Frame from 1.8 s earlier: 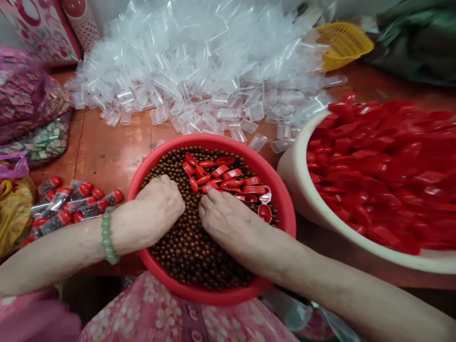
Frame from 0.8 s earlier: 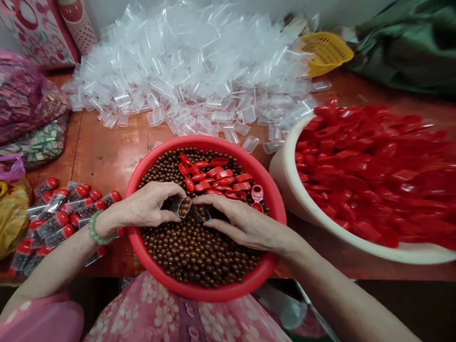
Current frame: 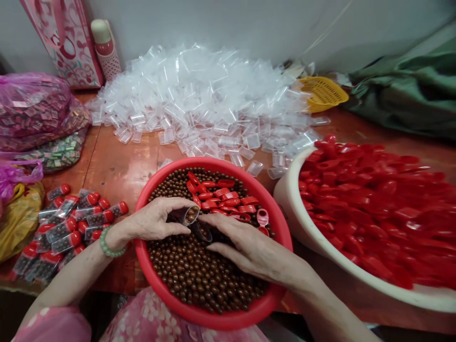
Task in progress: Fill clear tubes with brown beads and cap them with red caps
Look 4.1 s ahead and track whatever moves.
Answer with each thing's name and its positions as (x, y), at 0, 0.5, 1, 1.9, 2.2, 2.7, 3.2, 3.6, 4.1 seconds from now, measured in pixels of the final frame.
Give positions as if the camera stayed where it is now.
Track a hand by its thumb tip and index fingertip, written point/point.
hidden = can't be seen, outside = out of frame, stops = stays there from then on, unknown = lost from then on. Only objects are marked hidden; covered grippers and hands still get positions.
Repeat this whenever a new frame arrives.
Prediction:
clear tube of brown beads: (186, 216) (184, 213) (180, 209) (164, 191) (165, 196) (159, 193) (162, 194) (166, 195) (165, 198)
red cap: hidden hidden hidden (188, 184) (191, 179) (186, 193) (179, 197) (184, 194) (191, 183)
left hand: (193, 233)/(202, 213) (192, 225)/(201, 217) (189, 218)/(192, 213) (179, 198)/(178, 189) (185, 206)/(174, 200) (182, 200)/(174, 193) unknown
right hand: (212, 241)/(197, 224) (194, 219)/(178, 207) (190, 217)/(203, 217) (187, 187)/(192, 189) (189, 176)/(197, 168) (188, 194)/(187, 189) (184, 203)/(170, 196) (182, 200)/(173, 195) (190, 183)/(194, 176)

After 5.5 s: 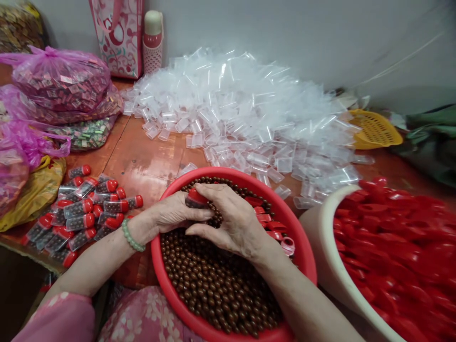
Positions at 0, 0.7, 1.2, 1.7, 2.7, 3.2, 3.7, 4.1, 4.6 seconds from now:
clear tube of brown beads: (195, 204) (203, 218) (201, 230) hidden hidden hidden hidden hidden hidden
clear tube of brown beads: hidden hidden hidden (228, 244) (230, 235) (220, 232) (209, 232) (210, 225) (215, 224)
red cap: (197, 196) (206, 202) (200, 214) hidden hidden hidden hidden hidden hidden
left hand: (220, 218)/(212, 213) (199, 185)/(207, 201) (197, 197)/(202, 220) unknown
right hand: (185, 231)/(190, 191) (192, 222)/(200, 192) (190, 233)/(192, 209) (238, 251)/(229, 231) (223, 248)/(218, 225) (224, 242)/(211, 222) (215, 243)/(218, 237) (227, 242)/(236, 241) (236, 223)/(236, 228)

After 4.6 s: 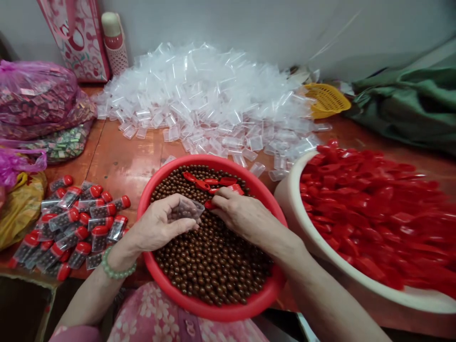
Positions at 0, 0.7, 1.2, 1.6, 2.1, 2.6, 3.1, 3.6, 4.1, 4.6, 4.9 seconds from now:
clear tube of brown beads: (187, 210) (178, 201) (179, 201) (176, 205) (174, 204) (168, 197) (168, 201) (164, 198) (167, 200) (168, 202) (171, 204)
red cap: (209, 204) (196, 230) (215, 192) (205, 195) (204, 199) (188, 196) (189, 204) (186, 202) (186, 195) (185, 195) (174, 193)
left hand: (200, 223)/(197, 213) (187, 219)/(188, 193) (189, 213)/(192, 199) (187, 211)/(188, 201) (189, 212)/(187, 203) (185, 203)/(180, 193) (187, 206)/(185, 197) (185, 202)/(179, 198) (187, 205)/(181, 201) (189, 210)/(184, 204) (193, 214)/(189, 206)
right hand: (215, 207)/(216, 212) (190, 236)/(196, 239) (197, 195)/(190, 194) (189, 200)/(179, 197) (189, 204)/(184, 202) (188, 203)/(175, 187) (187, 210)/(182, 189) (196, 213)/(188, 208) (186, 200)/(188, 190) (188, 198)/(184, 189) (182, 195)/(173, 187)

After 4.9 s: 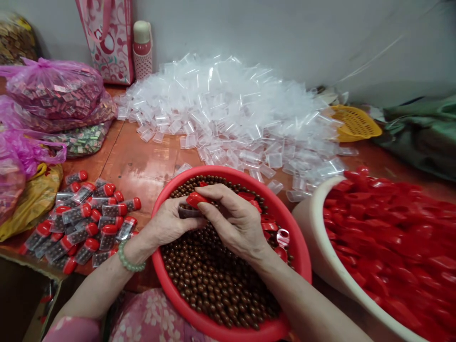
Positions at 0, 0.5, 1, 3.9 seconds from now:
left hand: (214, 225)/(209, 216) (215, 228)/(205, 226) (214, 222)/(203, 225) (101, 341)/outside
right hand: (204, 204)/(197, 194) (199, 205)/(191, 199) (187, 226)/(187, 198) (174, 260)/(172, 244)

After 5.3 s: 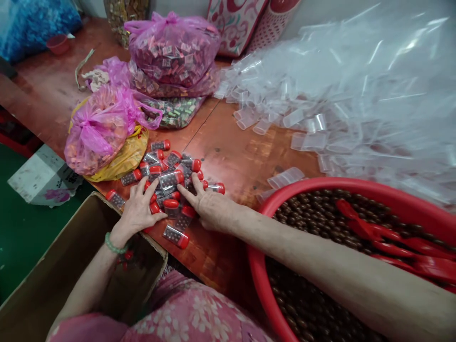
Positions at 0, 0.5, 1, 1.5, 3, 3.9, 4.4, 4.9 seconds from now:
bunch of red-capped tubes: (168, 188) (175, 190) (126, 210) hidden hidden hidden hidden hidden
bunch of red-capped tubes: hidden (177, 233) (177, 233) (177, 233) (132, 214) hidden hidden hidden
left hand: (166, 214)/(156, 179) (176, 205)/(172, 177) (131, 228)/(124, 194) (184, 289)/(169, 221) (139, 215)/(142, 200) (128, 203)/(120, 191) (135, 193)/(132, 169) (143, 198)/(142, 174)
right hand: (205, 215)/(178, 184) (184, 202)/(174, 172) (139, 230)/(128, 192) (201, 244)/(180, 196) (146, 227)/(135, 201) (201, 236)/(188, 227) (168, 236)/(157, 229) (132, 247)/(134, 232)

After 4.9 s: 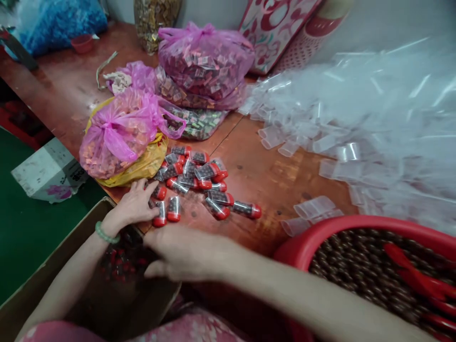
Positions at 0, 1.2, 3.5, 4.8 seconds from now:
bunch of red-capped tubes: (164, 179) (173, 182) hidden hidden
bunch of red-capped tubes: (205, 174) (205, 174) (189, 180) hidden
bunch of red-capped tubes: hidden hidden (207, 227) (204, 218)
left hand: (158, 210)/(158, 183) (174, 195)/(170, 182) unknown
right hand: (150, 270)/(150, 250) (177, 189)/(167, 176) (190, 199)/(184, 179) (224, 236)/(215, 194)

